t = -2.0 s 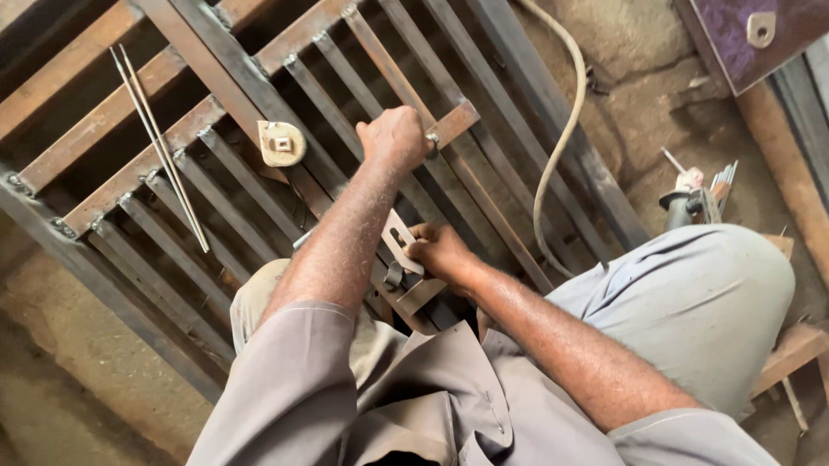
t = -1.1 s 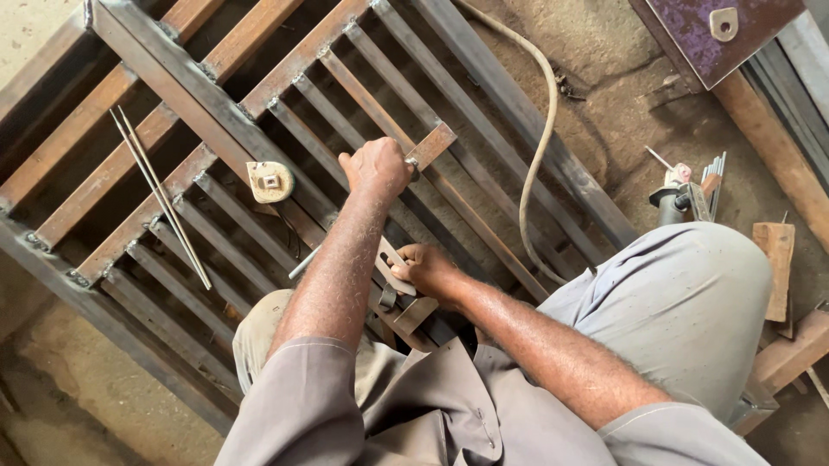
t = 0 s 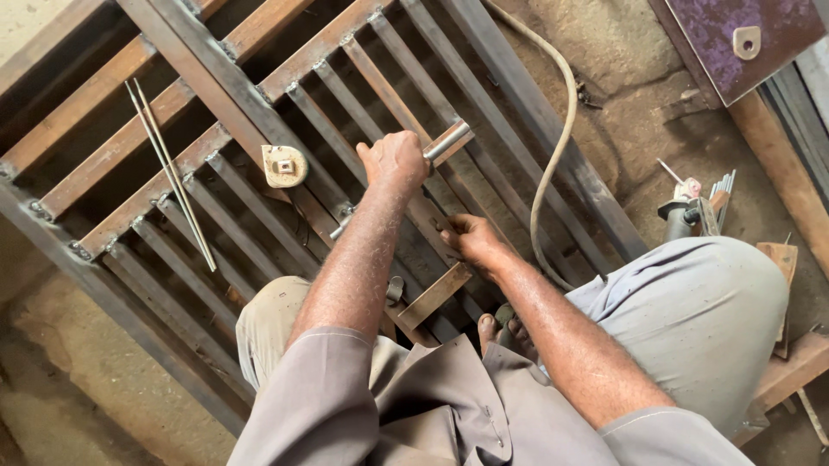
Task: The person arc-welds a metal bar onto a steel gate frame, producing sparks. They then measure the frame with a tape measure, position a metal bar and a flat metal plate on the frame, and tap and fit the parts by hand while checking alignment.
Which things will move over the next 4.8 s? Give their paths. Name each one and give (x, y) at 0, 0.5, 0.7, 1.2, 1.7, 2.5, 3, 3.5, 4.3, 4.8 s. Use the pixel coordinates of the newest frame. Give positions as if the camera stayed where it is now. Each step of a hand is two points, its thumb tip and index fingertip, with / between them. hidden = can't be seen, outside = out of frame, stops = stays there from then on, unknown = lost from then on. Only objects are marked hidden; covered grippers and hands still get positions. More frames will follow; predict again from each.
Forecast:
steel sliding bolt latch with slotted hasp: (431, 155) (398, 187) (401, 185) (401, 183) (416, 170) (415, 170) (429, 162) (434, 160) (424, 163) (421, 165)
left hand: (413, 164)/(413, 164) (438, 158)/(436, 152) (441, 157)/(437, 150) (440, 161)/(439, 153) (432, 159)/(433, 153) (441, 165)/(426, 163) (444, 152)/(445, 146) (452, 151)/(450, 143) (378, 178)/(376, 181) (343, 198)/(340, 197)
right hand: (436, 231)/(435, 222) (458, 222)/(452, 216) (456, 219)/(452, 217) (457, 220)/(451, 213) (450, 215)/(445, 211) (447, 218)/(448, 212) (463, 215)/(467, 204) (471, 217)/(471, 204) (445, 227)/(462, 206) (445, 228)/(464, 205)

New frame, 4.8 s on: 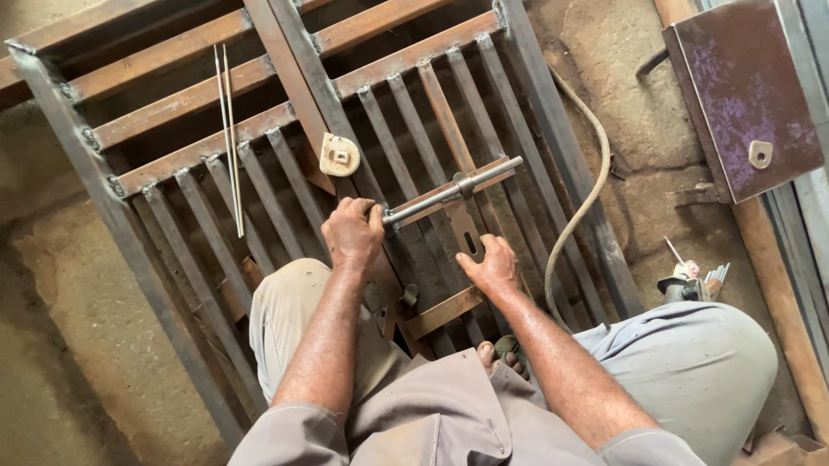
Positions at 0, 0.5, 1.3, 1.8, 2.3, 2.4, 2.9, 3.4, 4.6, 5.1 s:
cream and green tape measure: (339, 155) (339, 155) (339, 155) (350, 151) (424, 279) (424, 268) (555, 275) (416, 147) (436, 259) (534, 198)
left hand: (378, 204)/(374, 203) (382, 216)/(377, 214) (356, 220)/(345, 214) (364, 160)/(344, 133) (419, 255)/(420, 259) (417, 256)/(417, 258) (320, 152)/(312, 148) (374, 185)/(337, 165) (370, 203)/(335, 182) (362, 193)/(330, 173)
right hand: (459, 256)/(481, 240) (458, 256)/(480, 240) (461, 260)/(479, 229) (436, 325)/(435, 297) (411, 274)/(413, 253) (417, 279)/(418, 254) (549, 280)/(545, 258) (413, 148)/(417, 134) (433, 263)/(436, 251) (527, 200)/(529, 191)

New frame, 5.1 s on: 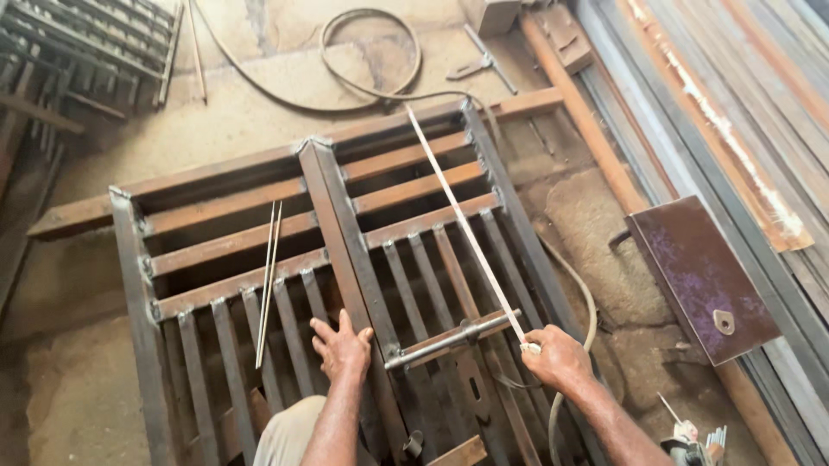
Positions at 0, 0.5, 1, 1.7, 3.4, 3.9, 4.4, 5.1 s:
cream and green tape measure: (531, 349) (523, 352) (522, 355) (508, 368) outside outside stops
pink-tipped welding electrode holder: (684, 445) (684, 445) (684, 445) (684, 445) (684, 445) (684, 445) (688, 456) (827, 455)
left hand: (371, 330)/(343, 308) (363, 331)/(335, 308) (362, 334)/(333, 311) (364, 331)/(336, 310) outside/(151, 454) unknown
right hand: (524, 349)/(526, 341) (519, 354)/(517, 347) (519, 357)/(517, 346) (498, 370)/(498, 350) (644, 421)/(644, 389) outside outside (802, 461)/(821, 455)

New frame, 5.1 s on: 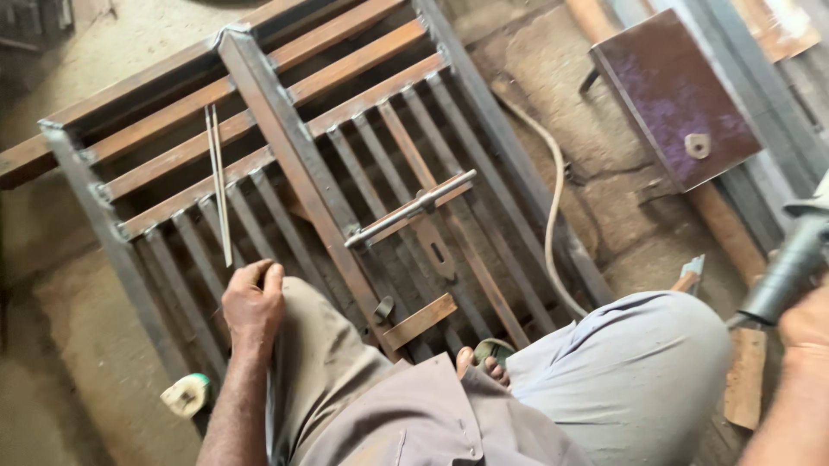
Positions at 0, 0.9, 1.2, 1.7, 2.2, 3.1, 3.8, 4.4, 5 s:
pink-tipped welding electrode holder: (797, 252) (504, 232) (523, 216) (520, 222) (518, 227) (523, 218) stops
left hand: (275, 268)/(267, 263) (411, 203)/(401, 205) (429, 197)/(419, 197) (433, 202)/(418, 197) stops
right hand: (775, 266)/(799, 259) (526, 292)/(526, 218) (526, 271)/(549, 205) (515, 271)/(544, 215) (502, 264)/(534, 227) (521, 244)/(544, 218) (518, 245)/(540, 217) (521, 242)/(543, 214) (525, 241)/(546, 211)

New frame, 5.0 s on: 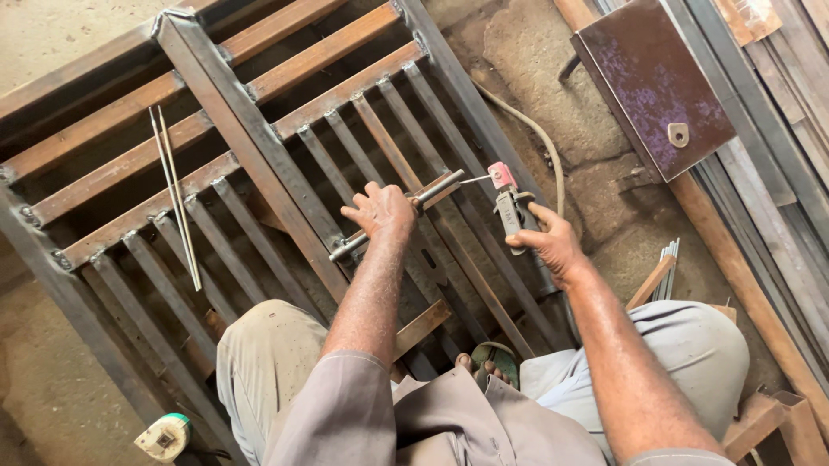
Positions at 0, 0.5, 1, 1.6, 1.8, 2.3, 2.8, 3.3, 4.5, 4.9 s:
steel sliding bolt latch with slotted hasp: (413, 203) (414, 203) (412, 205) (414, 204) (414, 204) (418, 202) (419, 201) (421, 201) (423, 203) (430, 195)
pink-tipped welding electrode holder: (512, 211) (508, 210) (509, 216) (480, 253) (472, 253) (471, 249) (471, 248) (473, 248) (488, 246) (514, 233)
right hand: (513, 238)/(530, 204) (498, 248)/(525, 205) (506, 245)/(524, 213) (469, 305)/(507, 249) (462, 304)/(498, 247) (459, 303)/(497, 245) (461, 301)/(498, 244) (462, 301)/(500, 244) (466, 297)/(498, 240) (495, 290)/(542, 236)

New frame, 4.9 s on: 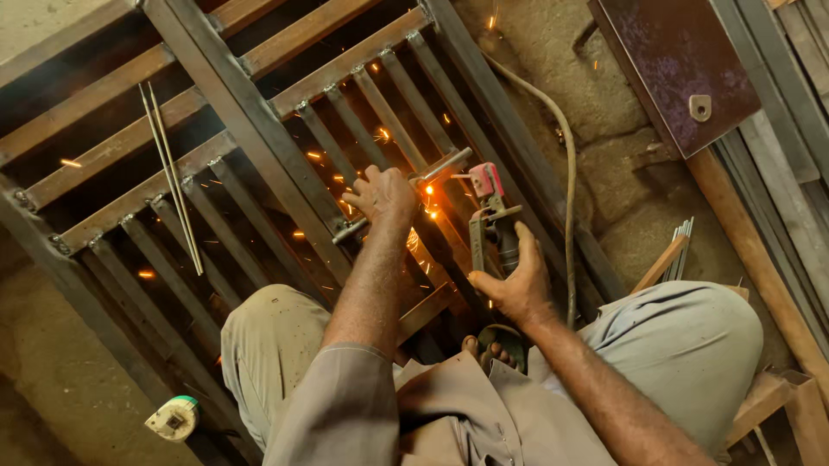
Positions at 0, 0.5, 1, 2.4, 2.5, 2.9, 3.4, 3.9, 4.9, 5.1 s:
pink-tipped welding electrode holder: (494, 221) (573, 202) (733, 145) (639, 242) stops
short rusty flat metal strip: (426, 311) (426, 311) (426, 311) (426, 311) (426, 311) (426, 311) (426, 311) (420, 322) (423, 329) (414, 333)
left hand: (409, 184)/(397, 183) (425, 188)/(403, 184) (431, 206)/(401, 193) (292, 307)/(263, 295) (292, 304)/(263, 293) (287, 303)/(260, 295) (287, 306)/(262, 298) (293, 301)/(266, 292) stops
right hand: (475, 275)/(519, 223) (553, 252)/(587, 201) (728, 187)/(718, 156) (661, 192)/(674, 178) (620, 183)/(628, 161) (421, 239)/(433, 209) (427, 229)/(432, 208) (441, 310)/(430, 300) (443, 325)/(440, 312) (429, 325)/(428, 316)

